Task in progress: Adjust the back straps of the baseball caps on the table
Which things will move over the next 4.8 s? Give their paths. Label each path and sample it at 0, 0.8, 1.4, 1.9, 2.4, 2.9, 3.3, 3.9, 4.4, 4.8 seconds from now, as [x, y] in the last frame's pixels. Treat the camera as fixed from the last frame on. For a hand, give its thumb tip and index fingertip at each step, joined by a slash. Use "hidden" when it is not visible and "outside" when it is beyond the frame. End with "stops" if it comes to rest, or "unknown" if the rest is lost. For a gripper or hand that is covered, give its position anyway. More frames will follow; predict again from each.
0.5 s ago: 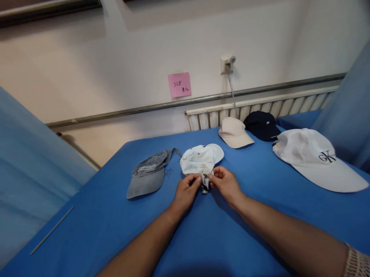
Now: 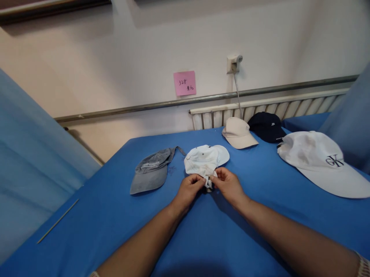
left hand: [208, 180]/[205, 186] [208, 181]/[204, 186] [205, 183]/[203, 186] [206, 176]/[206, 182] [208, 179]/[206, 181] [210, 180]/[205, 184] [206, 179]/[203, 182] [207, 178]/[204, 178] [209, 180]/[207, 175] [205, 178]/[208, 171]

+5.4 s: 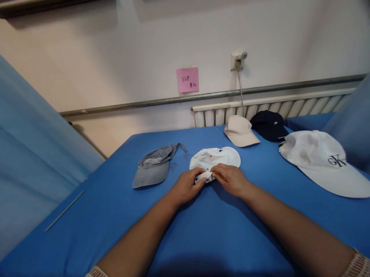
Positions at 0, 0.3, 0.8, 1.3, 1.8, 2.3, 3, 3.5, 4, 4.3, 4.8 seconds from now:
white cap with small dark logo: [213, 160] [213, 161] [213, 162] [210, 159] [210, 158] [214, 162] [215, 161] [213, 170] [211, 171] [216, 174] [218, 179]
left hand: [207, 180]/[209, 176] [208, 180]/[213, 180] [209, 183]/[207, 183] [206, 183]/[211, 179] [203, 181]/[207, 180] [208, 189]/[211, 185] [207, 175]/[208, 170] [213, 183]/[210, 178] [194, 172]/[192, 173] [205, 184]/[204, 186] [211, 182]/[210, 172]
right hand: [214, 174]/[210, 174] [214, 173]/[214, 179] [213, 174]/[215, 179] [215, 176]/[212, 173] [221, 172]/[220, 171] [234, 174]/[229, 173] [216, 174]/[214, 172] [219, 184]/[214, 179] [222, 171]/[224, 172] [216, 181]/[220, 179] [217, 179]/[217, 180]

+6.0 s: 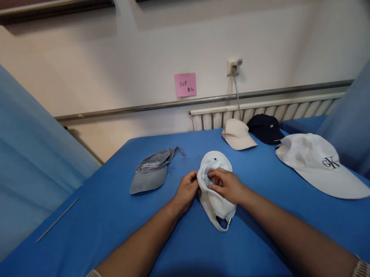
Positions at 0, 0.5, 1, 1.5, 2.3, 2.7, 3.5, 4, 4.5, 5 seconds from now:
white cap with small dark logo: [216, 188] [216, 187] [212, 187] [213, 187] [201, 179] [201, 177] [202, 178] [192, 180] [191, 183] [193, 186]
left hand: [206, 179]/[205, 178] [201, 175]/[200, 175] [192, 173]/[193, 171] [193, 191]/[194, 188] [179, 171]/[179, 170] [179, 168]/[178, 168] [186, 174]/[185, 168] [181, 167]/[180, 166] [171, 161]/[167, 160] [172, 161]/[168, 161]
right hand: [209, 187]/[207, 179] [219, 177]/[218, 176] [228, 168]/[224, 170] [226, 170]/[222, 172] [228, 161]/[228, 158] [222, 166]/[223, 158] unknown

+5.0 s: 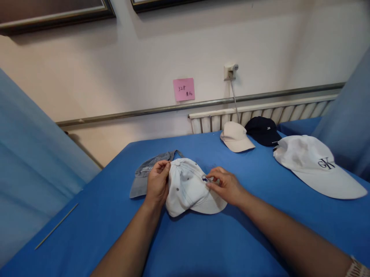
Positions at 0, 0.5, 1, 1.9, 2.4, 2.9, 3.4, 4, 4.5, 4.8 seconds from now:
white cap with small dark logo: [193, 189] [193, 189] [196, 195] [194, 195] [201, 193] [275, 169] [273, 168] [270, 170] [271, 173] [271, 173]
left hand: [172, 164]/[168, 164] [171, 164]/[168, 164] [176, 167]/[175, 167] [177, 169]/[175, 164] [179, 171]/[175, 160] [189, 175]/[191, 171] [192, 181]/[194, 179] [191, 183]/[194, 181] [192, 185]/[194, 183] [190, 183]/[193, 181]
right hand: [209, 183]/[206, 178] [209, 182]/[208, 185] [218, 182]/[219, 186] [221, 177]/[228, 184] [233, 185]/[237, 192] [306, 186]/[307, 184] [302, 185]/[306, 186] [299, 187]/[304, 187] [300, 207]/[312, 199] [218, 186]/[215, 178]

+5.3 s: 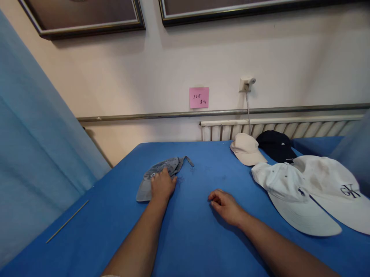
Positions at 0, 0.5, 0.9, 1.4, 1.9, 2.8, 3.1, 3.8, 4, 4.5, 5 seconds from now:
gray baseball cap: [159, 177] [189, 172] [203, 183] [200, 177] [201, 181] [202, 192] [206, 194] [208, 197] stops
left hand: [175, 177]/[169, 171] [190, 187]/[194, 179] [184, 186]/[190, 174] [201, 182]/[205, 185] [194, 176]/[197, 178] [185, 172]/[186, 174] [200, 194]/[204, 186] [206, 192]/[211, 191] [205, 186]/[210, 186] [198, 179]/[203, 179] [208, 189]/[205, 195]
right hand: [214, 204]/[210, 202] [220, 192]/[215, 188] [227, 185]/[226, 179] [223, 185]/[222, 181] [212, 197]/[214, 177] [216, 189]/[214, 188] [221, 185]/[219, 184] [217, 188]/[215, 184] [218, 187]/[217, 187] [219, 187]/[219, 186] [220, 189]/[221, 188]

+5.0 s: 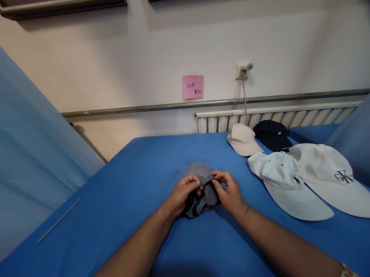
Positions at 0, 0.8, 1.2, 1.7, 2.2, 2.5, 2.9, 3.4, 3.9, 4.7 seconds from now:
left hand: [202, 182]/[200, 187] [199, 182]/[199, 187] [200, 182]/[199, 186] [205, 187]/[201, 190] [205, 186]/[201, 189] [205, 186]/[201, 190] [207, 187]/[202, 191] [205, 183]/[204, 182] [208, 189]/[205, 185] [206, 193]/[207, 188]
right hand: [215, 181]/[216, 180] [213, 184]/[214, 183] [210, 185]/[214, 185] [209, 188]/[212, 188] [208, 189]/[211, 180] [207, 191]/[210, 179] [207, 191]/[209, 179] [211, 187]/[209, 176] [211, 189]/[208, 178] [216, 184]/[215, 187]

